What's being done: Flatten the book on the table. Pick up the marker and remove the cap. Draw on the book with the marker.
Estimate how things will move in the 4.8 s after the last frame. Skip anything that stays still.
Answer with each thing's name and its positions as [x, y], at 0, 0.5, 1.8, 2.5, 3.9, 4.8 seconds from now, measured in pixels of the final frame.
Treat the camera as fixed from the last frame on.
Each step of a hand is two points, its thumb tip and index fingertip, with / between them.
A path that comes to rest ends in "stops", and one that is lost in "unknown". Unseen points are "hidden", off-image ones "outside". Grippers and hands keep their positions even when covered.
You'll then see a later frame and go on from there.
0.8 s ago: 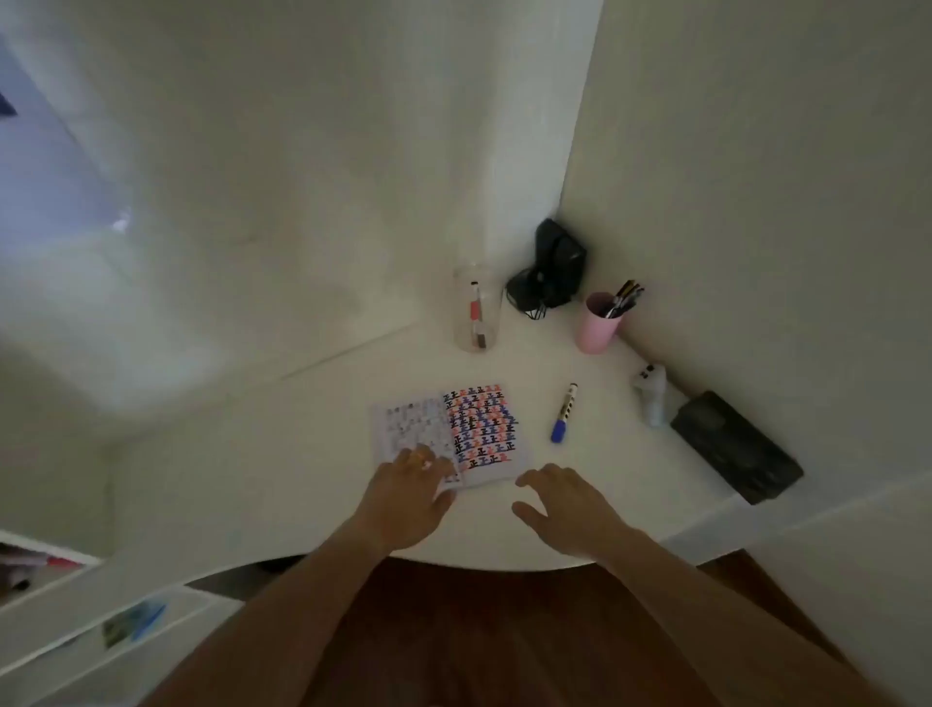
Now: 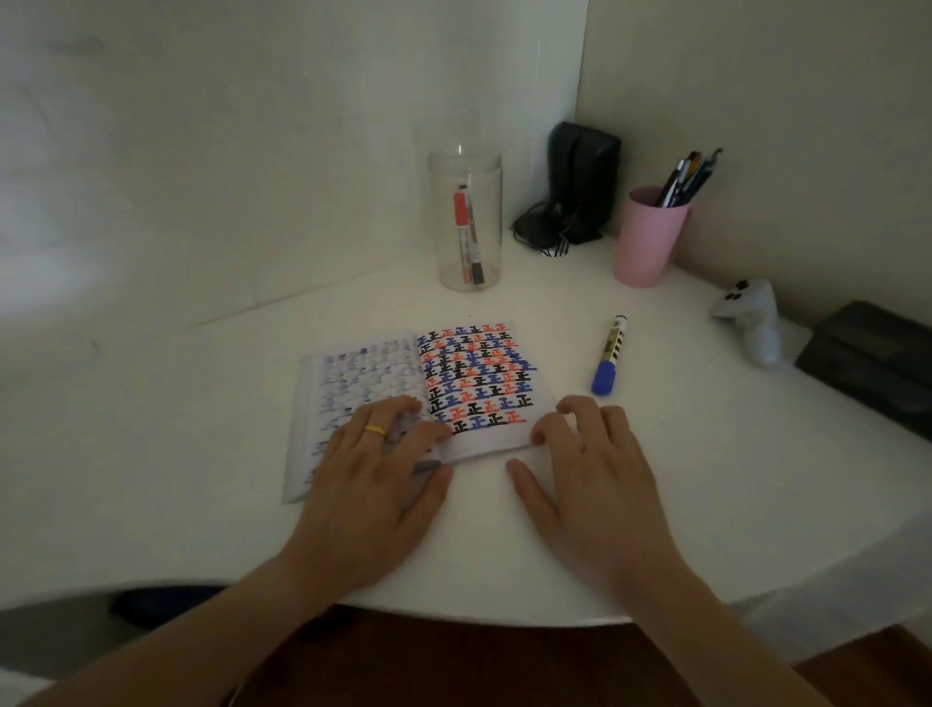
white marker with blue end: [613, 346] [613, 346] [526, 318] [543, 319] [590, 309] [609, 367]
blue marker cap: [603, 379] [603, 379] [539, 372] [473, 349] [456, 347] [463, 384]
left hand: [441, 469]/[443, 430] [450, 506]/[441, 462] [474, 347]/[453, 354] [484, 357]/[481, 341] [468, 353]/[467, 341] [478, 394]/[477, 372]
right hand: [519, 464]/[537, 438] [517, 492]/[540, 492] [516, 330]/[505, 331] [505, 326]/[498, 333] [552, 306]/[546, 311] [548, 385]/[548, 395]

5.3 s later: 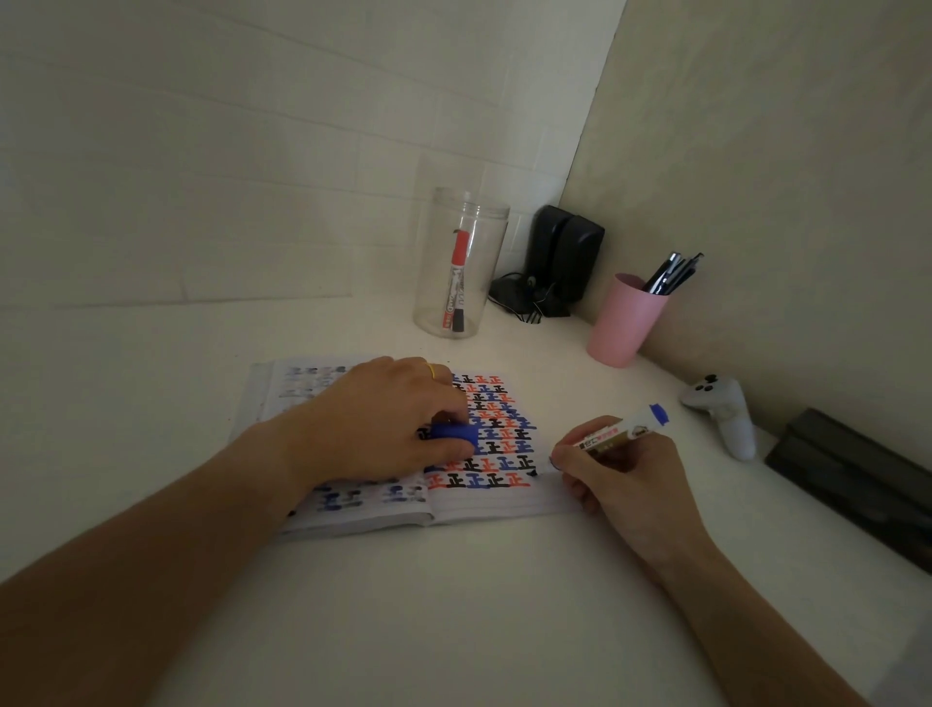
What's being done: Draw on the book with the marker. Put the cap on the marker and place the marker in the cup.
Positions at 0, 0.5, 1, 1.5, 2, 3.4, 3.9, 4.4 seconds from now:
white marker with blue end: [612, 436] [617, 433] [614, 438] [619, 431] [554, 366] [502, 412] [562, 428] [546, 419]
blue marker cap: [454, 434] [453, 434] [454, 435] [453, 433] [453, 390] [463, 364] [595, 361] [554, 345]
left hand: [480, 447]/[472, 424] [480, 446]/[471, 422] [478, 448]/[471, 422] [479, 447]/[472, 422] [478, 397]/[465, 377] [490, 370]/[481, 370] [482, 360]/[480, 374] [474, 359]/[467, 372]
right hand: [556, 450]/[557, 460] [563, 451]/[564, 459] [557, 452]/[555, 463] [563, 453]/[567, 461] [535, 347]/[528, 342] [494, 381]/[469, 404] [600, 332]/[590, 413] [558, 336]/[523, 368]

